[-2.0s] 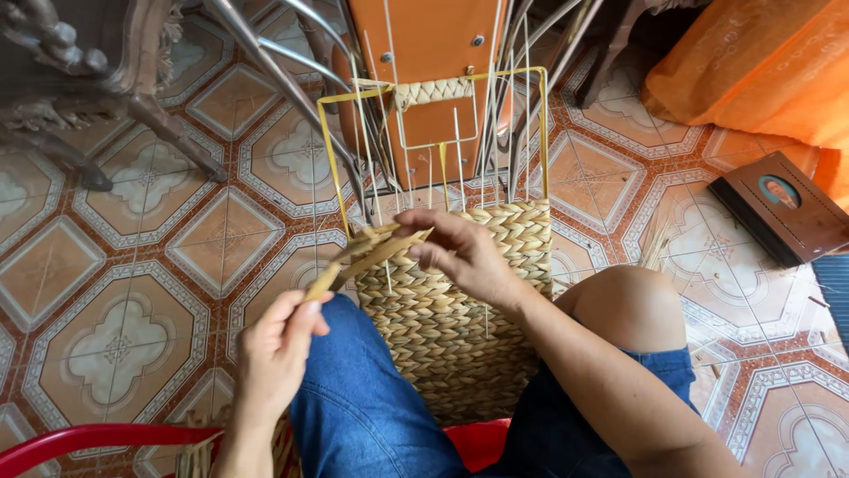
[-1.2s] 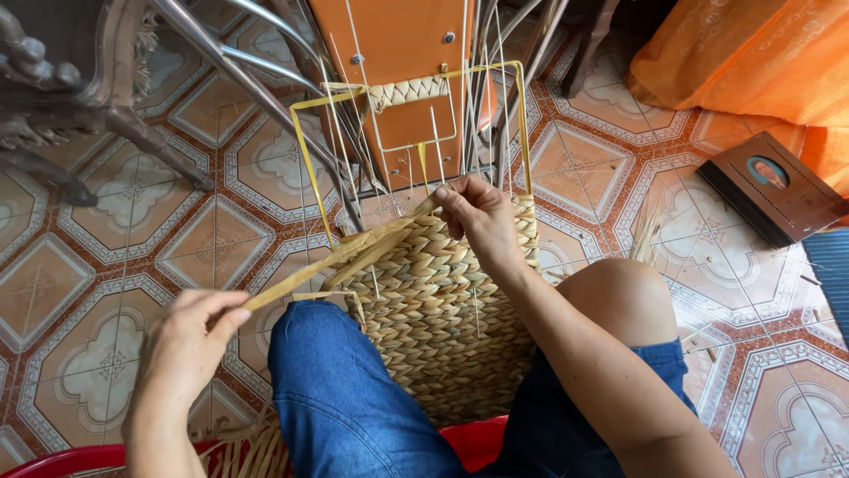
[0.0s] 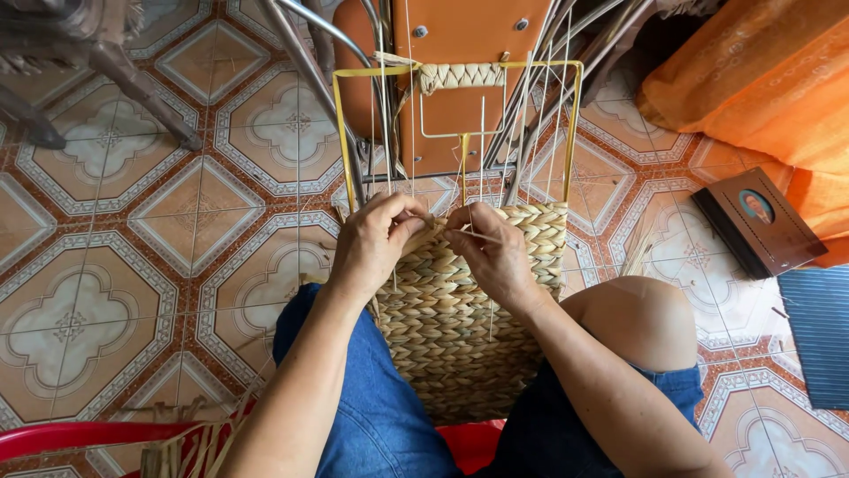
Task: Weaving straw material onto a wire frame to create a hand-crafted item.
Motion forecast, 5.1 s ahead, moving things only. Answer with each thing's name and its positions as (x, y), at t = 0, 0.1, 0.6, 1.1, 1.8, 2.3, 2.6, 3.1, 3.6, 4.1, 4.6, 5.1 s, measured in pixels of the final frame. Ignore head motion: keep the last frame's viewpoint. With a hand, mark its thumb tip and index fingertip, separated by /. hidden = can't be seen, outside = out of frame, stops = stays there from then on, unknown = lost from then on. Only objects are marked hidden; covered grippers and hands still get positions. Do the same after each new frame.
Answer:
long flat straw strand: (424, 235) (425, 236) (431, 234) (420, 228) (207, 185) (254, 140) (387, 227) (319, 261) (213, 258) (368, 164) (346, 179) (262, 226)
left hand: (420, 222)/(418, 214) (420, 221)/(416, 214) (424, 223)/(417, 220) (398, 243)/(394, 214) (373, 208)/(362, 204) (387, 179)/(401, 194) (381, 216)/(370, 198) (391, 238)/(387, 221) (352, 231)/(352, 219) (392, 194)/(402, 196) (371, 187)/(385, 191) (359, 199)/(347, 178)
right hand: (450, 232)/(455, 228) (450, 236)/(457, 232) (441, 244)/(444, 236) (432, 189)/(437, 186) (411, 214)/(415, 211) (426, 200)/(425, 197) (412, 211)/(415, 211) (417, 206)/(421, 199) (398, 228)/(395, 213) (408, 203)/(410, 195) (407, 198)/(408, 197) (397, 212)/(393, 213)

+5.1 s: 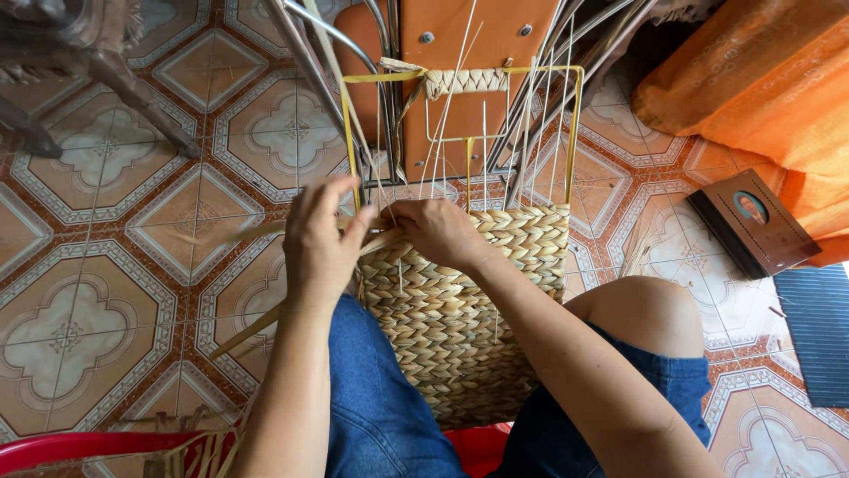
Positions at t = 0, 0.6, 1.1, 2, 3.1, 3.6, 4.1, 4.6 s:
long flat straw strand: (265, 230) (373, 238) (234, 154) (257, 263) (330, 113) (223, 223) (281, 267) (251, 197)
flat tan straw strand: (259, 325) (259, 325) (259, 325) (259, 325) (259, 325) (259, 325) (259, 325) (348, 240)
left hand: (363, 202)/(351, 182) (355, 246)/(358, 230) (362, 217)/(362, 216) (368, 256)/(341, 243) (342, 184)/(352, 174) (283, 199)/(290, 202) (310, 223)/(315, 219) (362, 240)/(357, 236)
right hand: (398, 215)/(394, 216) (403, 199)/(401, 188) (384, 213)/(387, 207) (378, 208)/(384, 200) (366, 203)/(370, 195) (364, 188)/(359, 181) (322, 215)/(338, 217) (312, 204)/(327, 196)

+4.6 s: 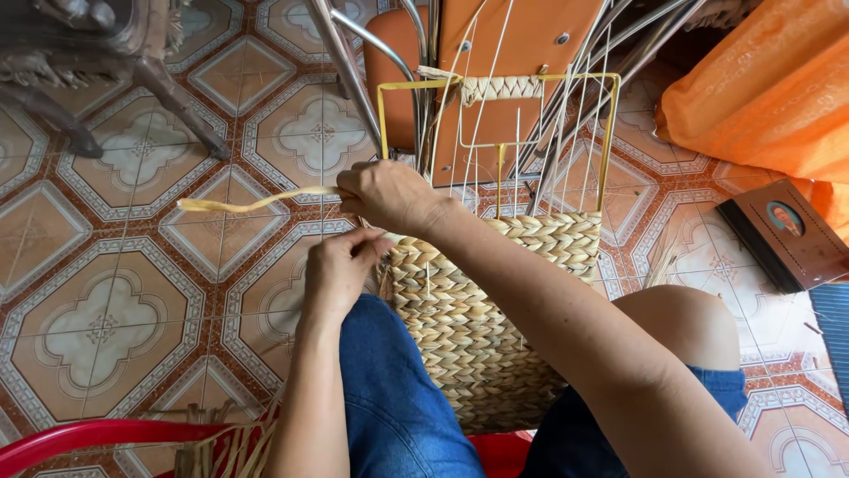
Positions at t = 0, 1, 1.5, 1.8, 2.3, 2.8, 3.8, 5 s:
long flat straw strand: (285, 195) (328, 213) (321, 240) (404, 227) (421, 138) (442, 217) (434, 224) (450, 228)
flat tan straw strand: (378, 239) (390, 186) (420, 139) (413, 249) (458, 292) (458, 292) (466, 143) (447, 240)
left hand: (390, 240)/(384, 236) (398, 218)/(405, 216) (375, 214)/(384, 202) (401, 216)/(407, 206) (396, 212)/(398, 205) (405, 213)/(415, 207) (414, 208)/(411, 208) (427, 204)/(413, 187)
right hand: (342, 203)/(356, 196) (404, 198)/(413, 176) (428, 204)/(420, 196) (433, 285)/(422, 280) (416, 205)/(409, 203) (446, 218)/(472, 214) (442, 206)/(437, 186) (462, 253)/(480, 247)

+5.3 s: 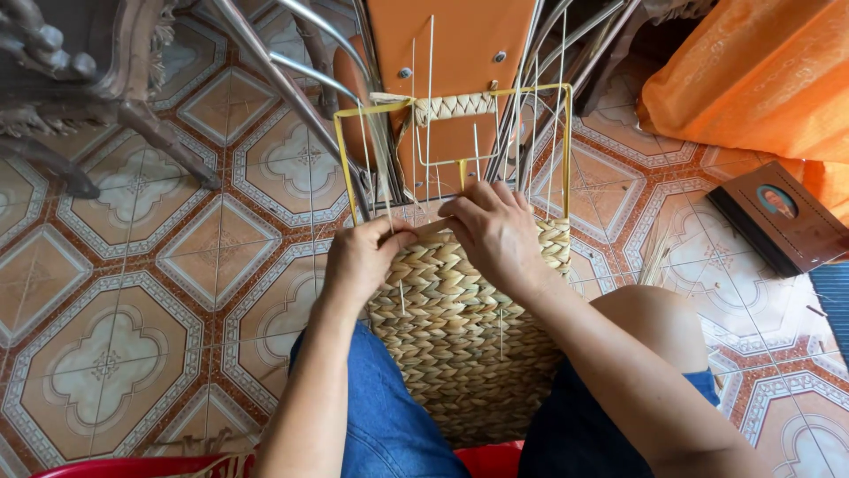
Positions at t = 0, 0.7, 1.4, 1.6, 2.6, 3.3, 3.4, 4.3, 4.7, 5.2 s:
long flat straw strand: (431, 227) (428, 247) (443, 237) (451, 238) (432, 242) (458, 235) (463, 233) (449, 243) (450, 236) (465, 230)
flat tan straw strand: hidden hidden (455, 254) (455, 254) (419, 186) (454, 253) (454, 253) (463, 196) (454, 247) (472, 249)
left hand: (408, 237)/(406, 222) (405, 228)/(406, 224) (402, 217)/(405, 216) (408, 221)/(396, 204) (416, 225)/(415, 219) (420, 217)/(426, 215) (410, 211)/(412, 206) (434, 227)/(431, 225) (435, 225)/(440, 222) (444, 213)/(446, 208)
right hand: (443, 222)/(447, 215) (431, 224)/(428, 219) (461, 239)/(489, 239) (480, 236)/(507, 236) (435, 230)/(433, 219) (491, 233)/(511, 241) (494, 233)/(511, 237) (456, 226)/(463, 222) (451, 224)/(462, 207) (475, 230)/(499, 230)

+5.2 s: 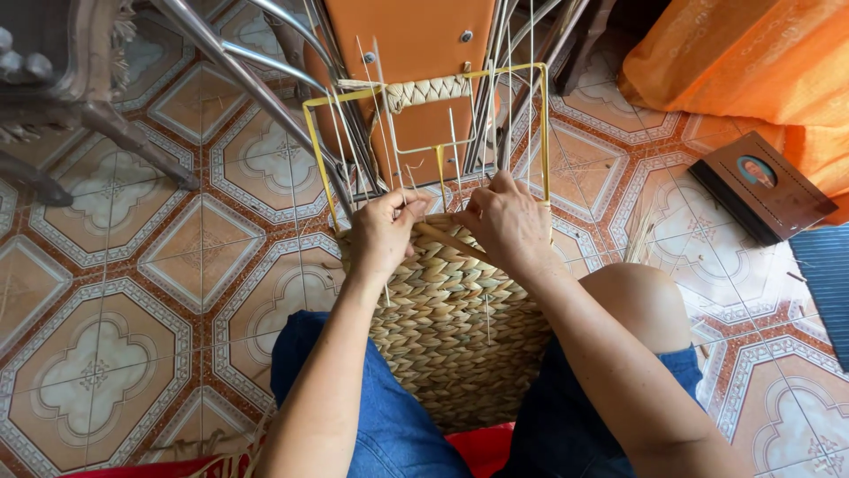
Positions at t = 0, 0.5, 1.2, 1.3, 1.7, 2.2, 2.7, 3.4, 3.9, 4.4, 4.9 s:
long flat straw strand: (444, 220) (447, 215) (427, 218) (427, 217) (428, 220) hidden hidden hidden hidden hidden hidden
flat tan straw strand: (451, 242) (451, 242) (431, 237) (431, 236) (433, 240) (452, 250) (487, 269) stops
thin crooked straw strands: hidden hidden hidden hidden (215, 467) (400, 303) (393, 225) (502, 202) (424, 241) (469, 258) (442, 269)
left hand: (421, 204)/(423, 199) (302, 222)/(300, 206) (192, 469)/(187, 462) (191, 469)/(188, 460) (194, 431)/(200, 410) (347, 196)/(372, 183) (300, 185)/(313, 177) (429, 232)/(449, 245) (368, 228)/(389, 232) (460, 256)/(471, 258) (401, 223)/(417, 207)
right hand: (454, 220)/(479, 218) (460, 213)/(484, 201) (446, 236)/(447, 231) (447, 236)/(447, 231) (448, 233)/(448, 228) (427, 264)/(405, 231) (469, 226)/(463, 235) (547, 182)/(538, 180) (604, 154)/(603, 140) (487, 200)/(472, 200) (438, 254)/(433, 248)

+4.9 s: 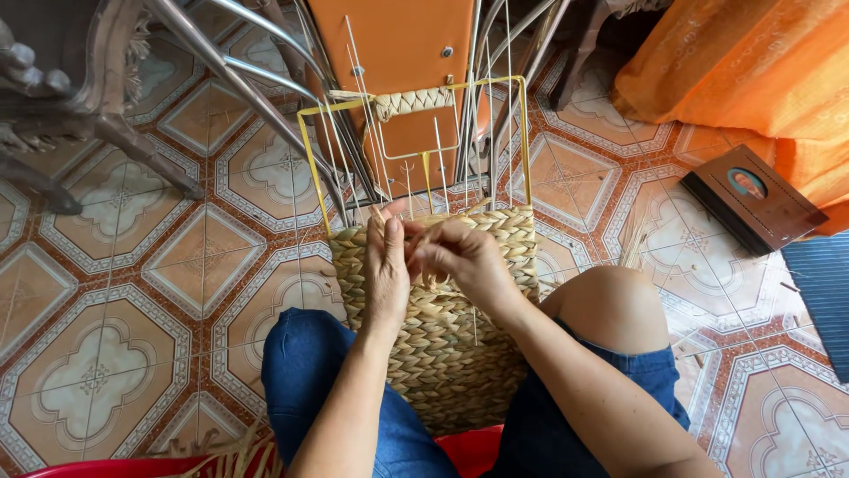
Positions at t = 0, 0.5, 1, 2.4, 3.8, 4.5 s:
thin crooked straw strands: (427, 266) (438, 265) (441, 264) (443, 284) (461, 214) (506, 228)
left hand: (388, 221)/(405, 207) (439, 247)/(447, 236) (433, 241)/(442, 240) (412, 216)/(434, 222) (417, 228)/(409, 220) (409, 229)/(403, 226)
right hand: (423, 251)/(418, 245) (443, 226)/(441, 226) (437, 234)/(428, 212) (645, 275)/(666, 271) (669, 91)/(643, 105) (437, 218)/(437, 211)

